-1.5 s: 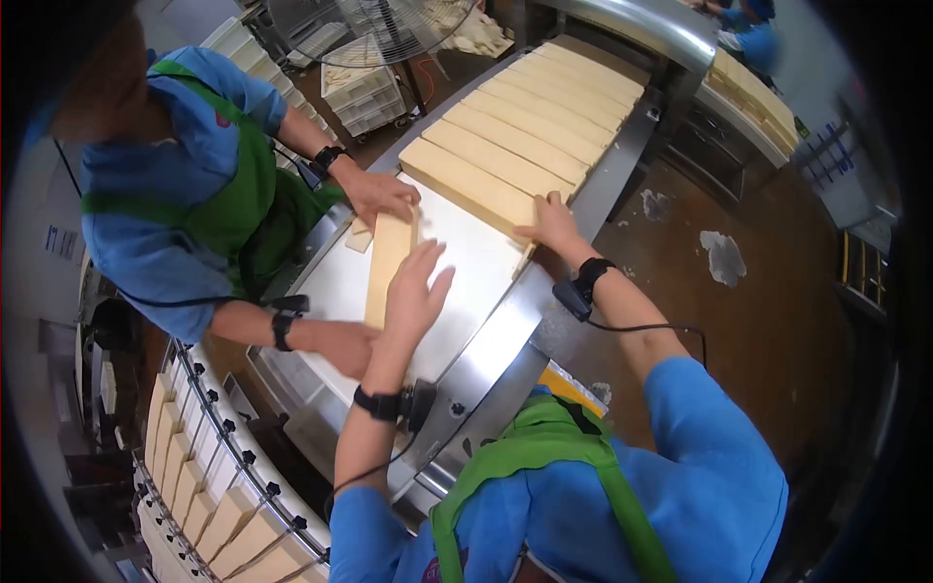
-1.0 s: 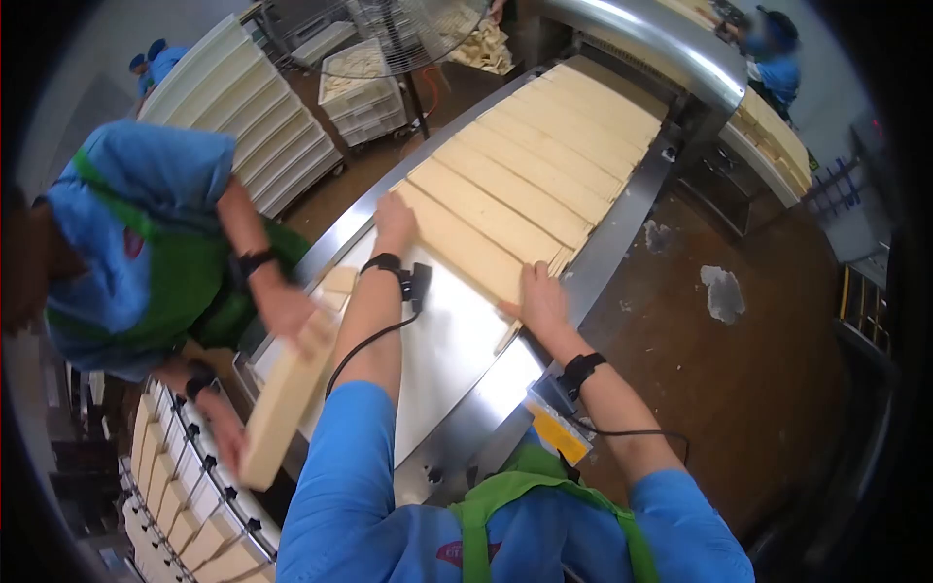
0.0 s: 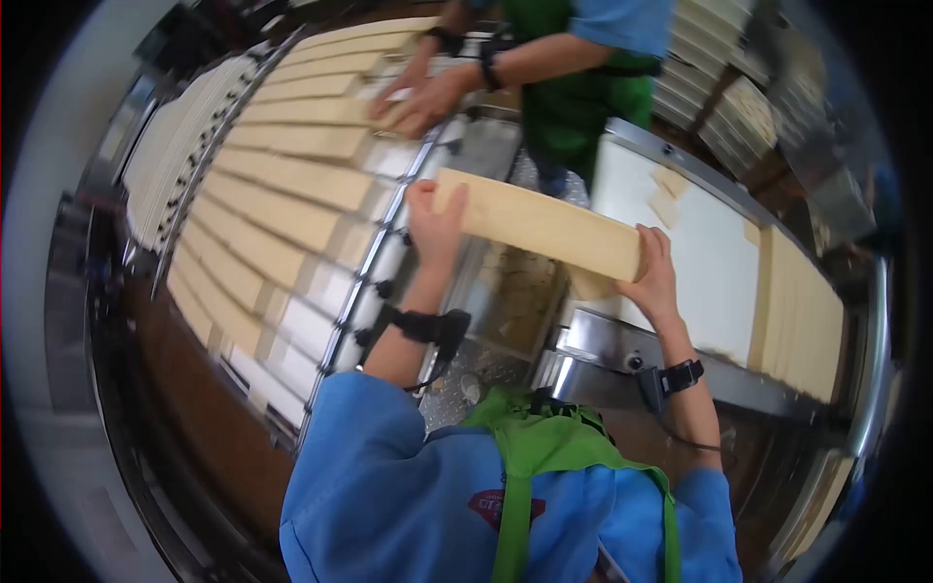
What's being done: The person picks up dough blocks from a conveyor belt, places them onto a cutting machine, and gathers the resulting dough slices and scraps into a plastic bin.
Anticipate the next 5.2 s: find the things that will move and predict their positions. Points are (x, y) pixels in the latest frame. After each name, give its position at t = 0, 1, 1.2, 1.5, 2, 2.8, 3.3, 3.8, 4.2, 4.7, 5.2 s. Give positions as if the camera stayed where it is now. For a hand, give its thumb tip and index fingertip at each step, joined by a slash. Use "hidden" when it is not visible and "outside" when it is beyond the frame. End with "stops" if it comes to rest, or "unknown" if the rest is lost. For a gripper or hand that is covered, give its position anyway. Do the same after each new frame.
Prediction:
long pale dough block: (536, 224) (285, 379) (280, 376) (266, 366) (235, 354) (244, 362) (225, 344) stops
small bunch of dough slices: hidden (307, 435) (303, 433) (281, 414) (306, 384) hidden hidden hidden hidden hidden hidden
short stack of dough slices: hidden hidden hidden hidden (248, 390) (258, 393) (242, 368) (273, 307) (267, 302) (277, 261) (277, 261)
left hand: (461, 190)/(436, 188) (225, 342)/(227, 345) (222, 349)/(217, 347) (209, 347)/(201, 345) (280, 414)/(253, 392) (282, 408)/(257, 389) (265, 381)/(227, 360) (294, 319)/(277, 298) (284, 316)/(262, 297) (280, 299)/(254, 274) (375, 293)/(359, 262)
right hand: (612, 282)/(637, 230) (290, 427)/(291, 411) (290, 425)/(288, 409) (283, 402)/(276, 388) (313, 372)/(297, 360) (505, 310)/(510, 291) (516, 330)/(515, 313) (514, 340)/(509, 325) (517, 342)/(509, 326) (525, 334)/(520, 321) (545, 338)/(540, 330)

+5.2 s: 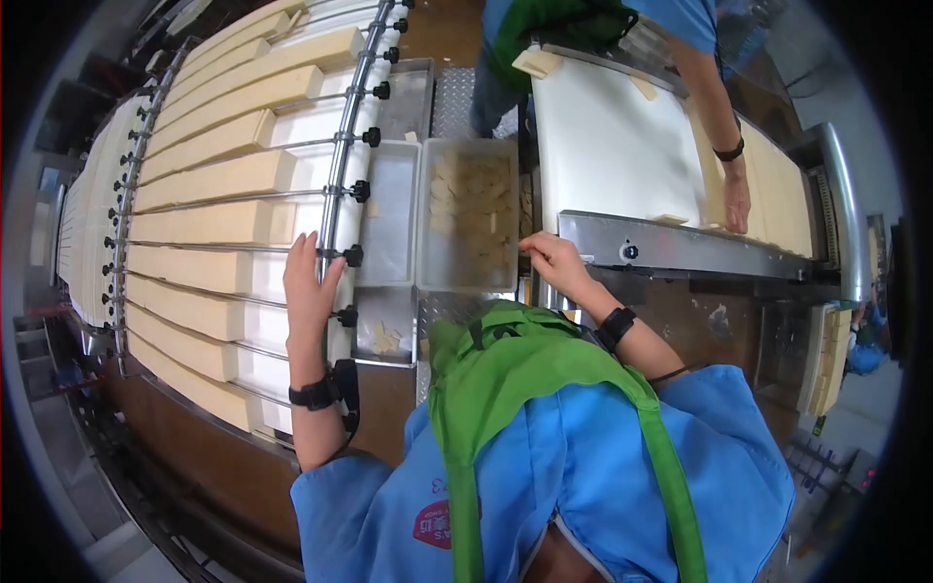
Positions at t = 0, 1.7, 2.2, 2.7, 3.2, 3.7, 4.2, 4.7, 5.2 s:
left hand: (337, 263)/(309, 235) (351, 435)/(335, 427) unknown
right hand: (534, 252)/(525, 246) (546, 300)/(545, 284) unknown

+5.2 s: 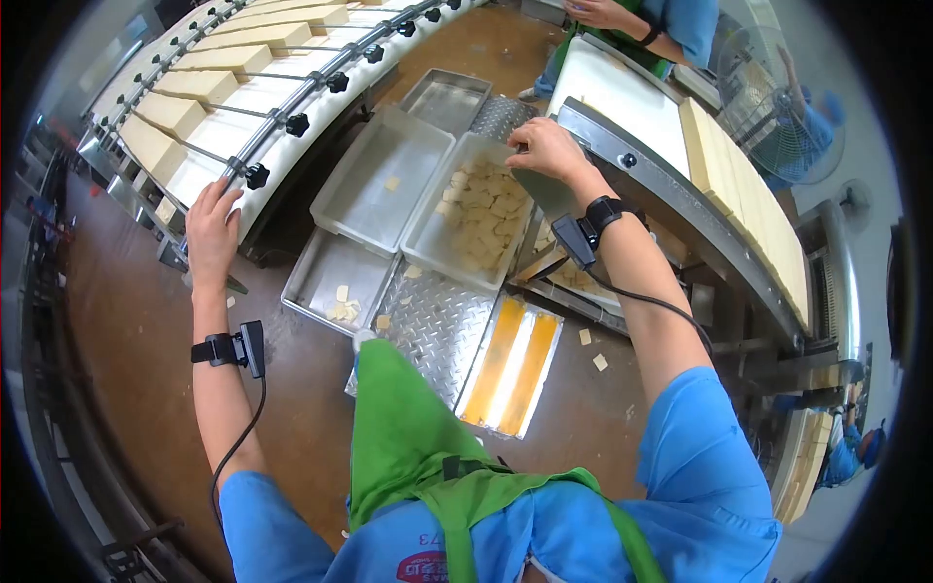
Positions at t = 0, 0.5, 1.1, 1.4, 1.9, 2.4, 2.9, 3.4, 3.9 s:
long pale dough block: (695, 146) (695, 146) (695, 146) (695, 146) (695, 146) (695, 146) (685, 130) (679, 138) (596, 84)
left hand: (233, 212)/(235, 192) (232, 211)/(234, 190) (228, 216)/(237, 198) (234, 212)/(242, 197) (237, 202)/(230, 180) (247, 193)/(234, 171) (653, 84)/(658, 68) (678, 97)/(676, 90) (555, 38)/(535, 34)
right hand: (512, 162)/(515, 145) (513, 162)/(517, 145) (519, 161)/(525, 149) (523, 159)/(529, 148) (526, 154)/(535, 147) (585, 118)/(582, 114) (695, 157)/(713, 171) (695, 156)/(710, 161) (649, 124)/(667, 102)

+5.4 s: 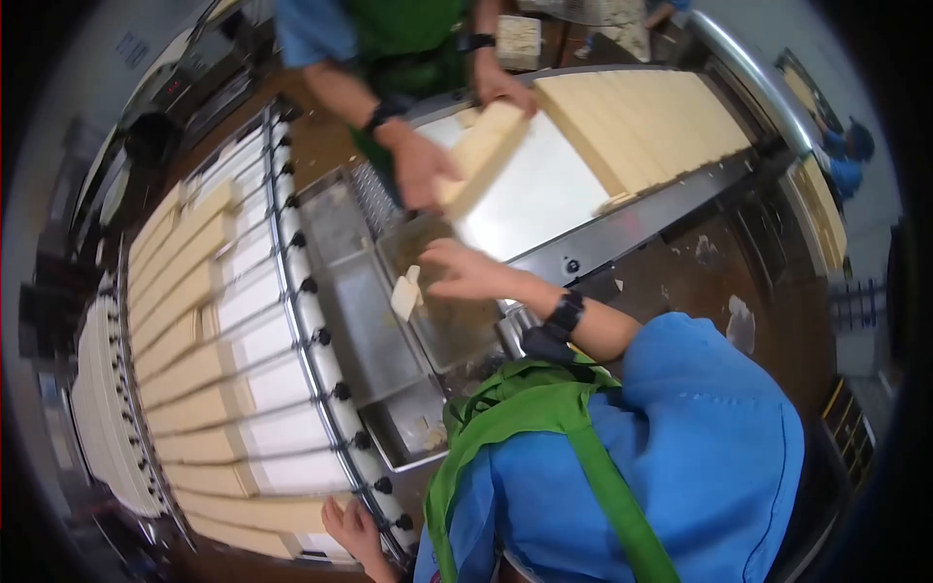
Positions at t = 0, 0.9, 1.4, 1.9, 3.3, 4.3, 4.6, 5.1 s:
long pale dough block: (580, 137) (586, 146) (524, 177) (335, 437) (268, 484) stops
long pale dough block: hidden hidden hidden hidden (624, 123) (608, 135) (559, 158) (381, 308)
left hand: (358, 508)/(352, 501) (551, 101)/(540, 86) (471, 179)/(442, 168) (240, 463)/(248, 455) (559, 192)/(559, 164) (572, 97)/(556, 86) (507, 146)/(482, 136) (273, 348)/(277, 352)
right hand: (440, 285)/(428, 259) (613, 193)/(633, 180) (588, 197)/(584, 157) (398, 411)/(378, 386) (654, 177)/(664, 170) (638, 178)/(653, 166) (625, 190)/(623, 155) (478, 274)/(450, 231)

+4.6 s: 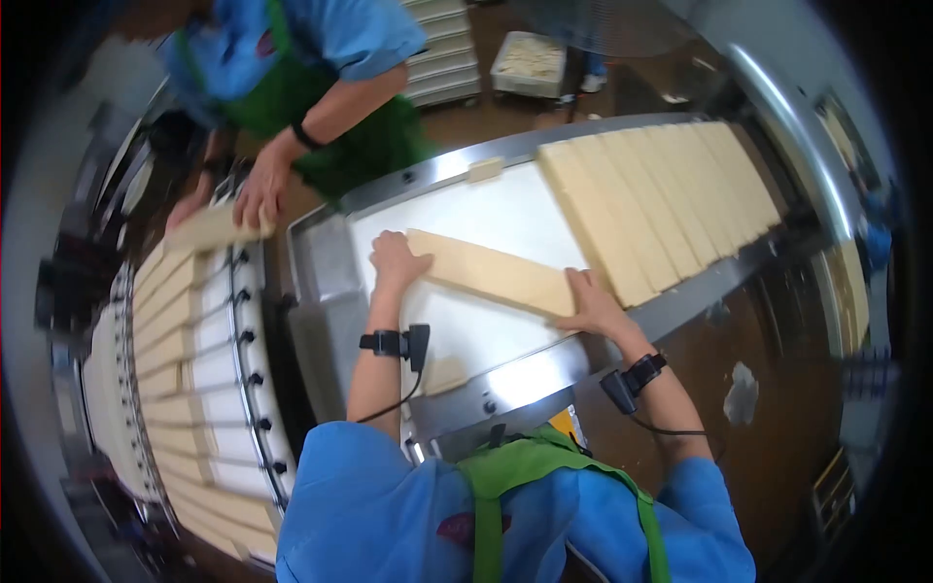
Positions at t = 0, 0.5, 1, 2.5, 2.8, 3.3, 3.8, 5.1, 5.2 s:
long pale dough block: (491, 273) (286, 424) (246, 480) (228, 475) stops
long pale dough block: hidden hidden hidden (549, 248) (451, 299) (263, 537) (283, 572) hidden hidden
left hand: (432, 258)/(408, 242) (221, 429)/(227, 429) (216, 455)/(201, 450) (497, 203)/(481, 182) (396, 298)/(368, 291) (208, 539)/(211, 534) (242, 552)/(236, 549) (532, 249)/(529, 222) (564, 207)/(559, 182)
right hand: (562, 321)/(573, 273) (346, 428)/(326, 387) (264, 485)/(245, 470) (584, 316)/(610, 291) (532, 318)/(538, 263) (305, 529)/(291, 512) (312, 582)/(304, 574) (636, 283)/(666, 275) (633, 283)/(662, 276)

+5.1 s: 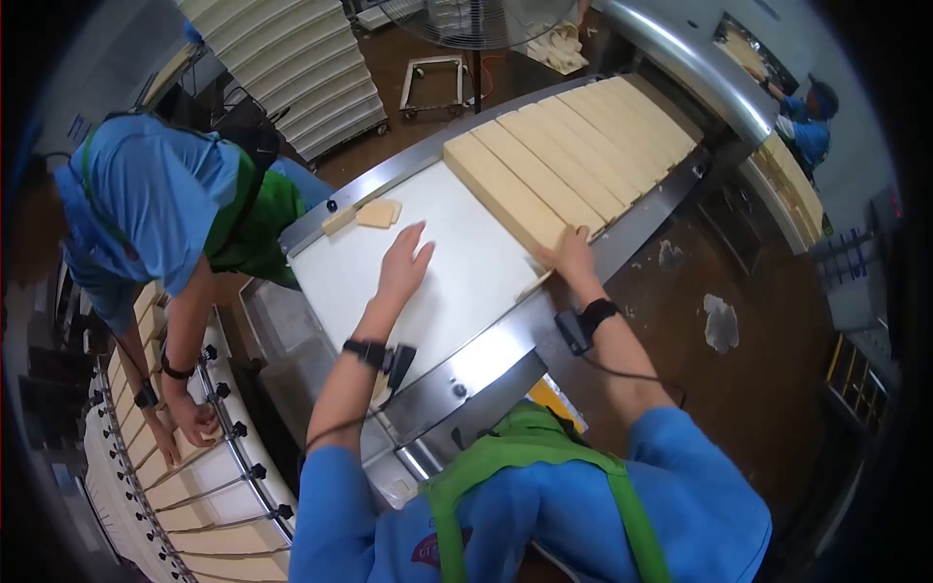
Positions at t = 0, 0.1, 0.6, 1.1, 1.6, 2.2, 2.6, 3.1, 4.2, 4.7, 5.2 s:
long pale dough block: (504, 198) (506, 194) (504, 204) (390, 291) (257, 487) (234, 502) (214, 512) stops
long pale dough block: (528, 178) (528, 178) (528, 178) (528, 178) (528, 178) (528, 178) (528, 178) (511, 189) (380, 311) (249, 436) (203, 477)
small dough scraps: hidden hidden hidden hidden (291, 461) (252, 507) (298, 428) hidden hidden hidden hidden
left hand: (428, 246)/(420, 224) (452, 203)/(442, 183) (458, 178)/(444, 161) (344, 312)/(320, 314) (205, 502)/(210, 496) (199, 512)/(194, 514) (202, 473)/(193, 469) (439, 213)/(424, 193) (312, 340)/(294, 347) (204, 461)/(206, 463) (229, 478)/(205, 471)
right hand: (542, 249)/(570, 234) (538, 250)/(566, 235) (538, 265)/(559, 240) (464, 287)/(454, 241) (272, 481)/(248, 452) (254, 501)/(232, 485) (317, 420)/(308, 386) (551, 248)/(577, 221) (445, 314)/(432, 264) (239, 429)/(225, 410) (241, 456)/(226, 440)

